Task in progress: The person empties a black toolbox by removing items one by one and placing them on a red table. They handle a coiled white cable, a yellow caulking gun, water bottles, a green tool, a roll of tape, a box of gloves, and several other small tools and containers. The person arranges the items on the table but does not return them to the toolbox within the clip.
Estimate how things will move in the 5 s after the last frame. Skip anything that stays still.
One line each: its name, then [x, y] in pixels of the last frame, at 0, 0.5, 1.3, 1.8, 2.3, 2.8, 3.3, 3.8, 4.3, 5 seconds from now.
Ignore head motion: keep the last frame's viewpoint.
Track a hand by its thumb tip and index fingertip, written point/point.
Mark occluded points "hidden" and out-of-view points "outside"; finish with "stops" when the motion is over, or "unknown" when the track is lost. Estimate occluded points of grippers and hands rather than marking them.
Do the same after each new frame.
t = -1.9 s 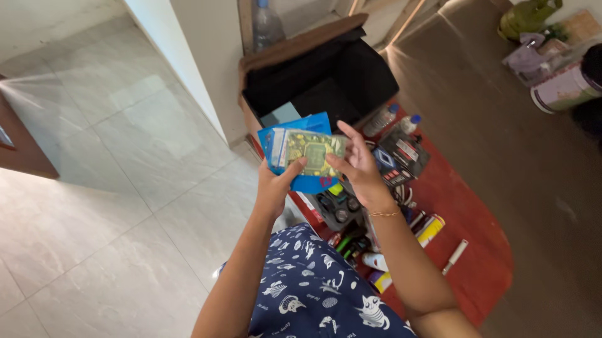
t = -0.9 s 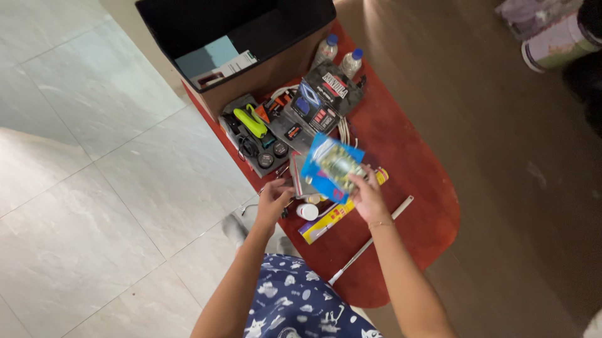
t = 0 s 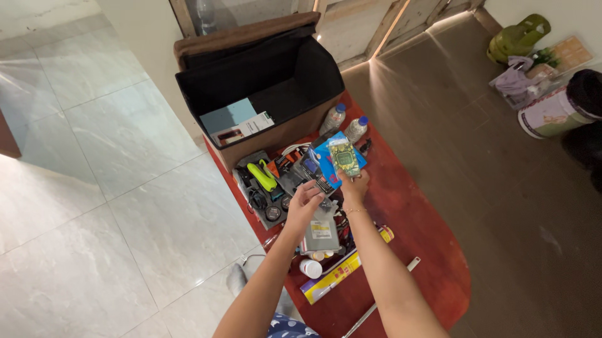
white phone accessory boxes: [245, 130] [245, 130] [245, 130] [245, 130] [252, 134] [259, 138] [259, 137] [255, 113] [194, 59] [133, 142]
white plastic tool and translucent green container: hidden hidden hidden hidden hidden hidden hidden [241, 144] [244, 78] [182, 112]
left hand: [320, 196]/[315, 183] [314, 195]/[306, 180] [204, 133]/[203, 121] [219, 116]/[218, 113] [239, 142]/[236, 134] [249, 147]/[242, 137] [257, 139]/[253, 128] [260, 111]/[255, 104] [192, 51]/[196, 50] [108, 135]/[137, 120]
right hand: [339, 170]/[353, 168] [323, 182]/[329, 173] [241, 124]/[243, 119] [230, 148]/[233, 137] [234, 159]/[237, 157] [243, 156]/[248, 147] [238, 153]/[238, 150] [249, 145]/[245, 144] [241, 95]/[247, 80] [166, 136]/[187, 119]

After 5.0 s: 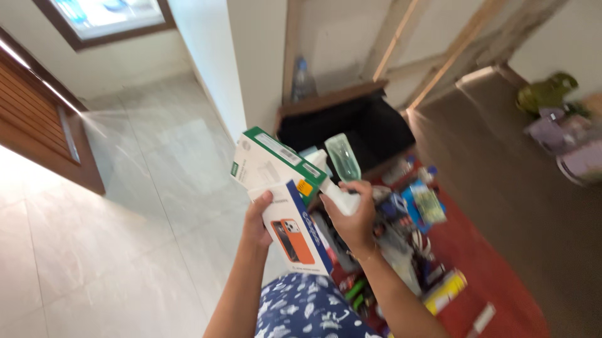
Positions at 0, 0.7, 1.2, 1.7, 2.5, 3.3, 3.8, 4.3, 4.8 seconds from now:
white phone accessory boxes: [285, 202] [329, 277] [366, 327] outside outside [358, 329] [367, 325] [403, 312] [409, 303]
white plastic tool and translucent green container: [340, 178] [396, 287] [488, 321] outside [419, 328] [399, 335] hidden hidden hidden
left hand: [267, 196]/[280, 181] [327, 276]/[329, 255] [366, 319]/[368, 305] outside/[364, 328] [398, 328]/[381, 322] [366, 318]/[346, 312] [373, 316]/[354, 308] [379, 308]/[374, 306] [412, 312]/[385, 298]
right hand: [322, 198]/[347, 184] [377, 301]/[396, 286] [479, 334]/[487, 316] outside [426, 330]/[421, 311] [391, 336]/[383, 329] [404, 329]/[394, 323] [438, 316]/[426, 301] [433, 312]/[425, 300]

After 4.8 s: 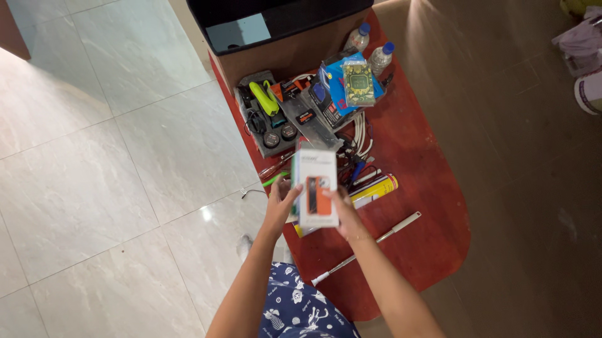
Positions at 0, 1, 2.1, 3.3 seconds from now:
white phone accessory boxes: [316, 188] [319, 155] stops
left hand: [297, 188]/[282, 175] [244, 185]/[240, 158] [197, 49]/[194, 28] [241, 20]/[221, 13]
right hand: [325, 192]/[326, 183] [257, 172]/[266, 157] [231, 43]/[239, 39] [255, 31]/[261, 34]

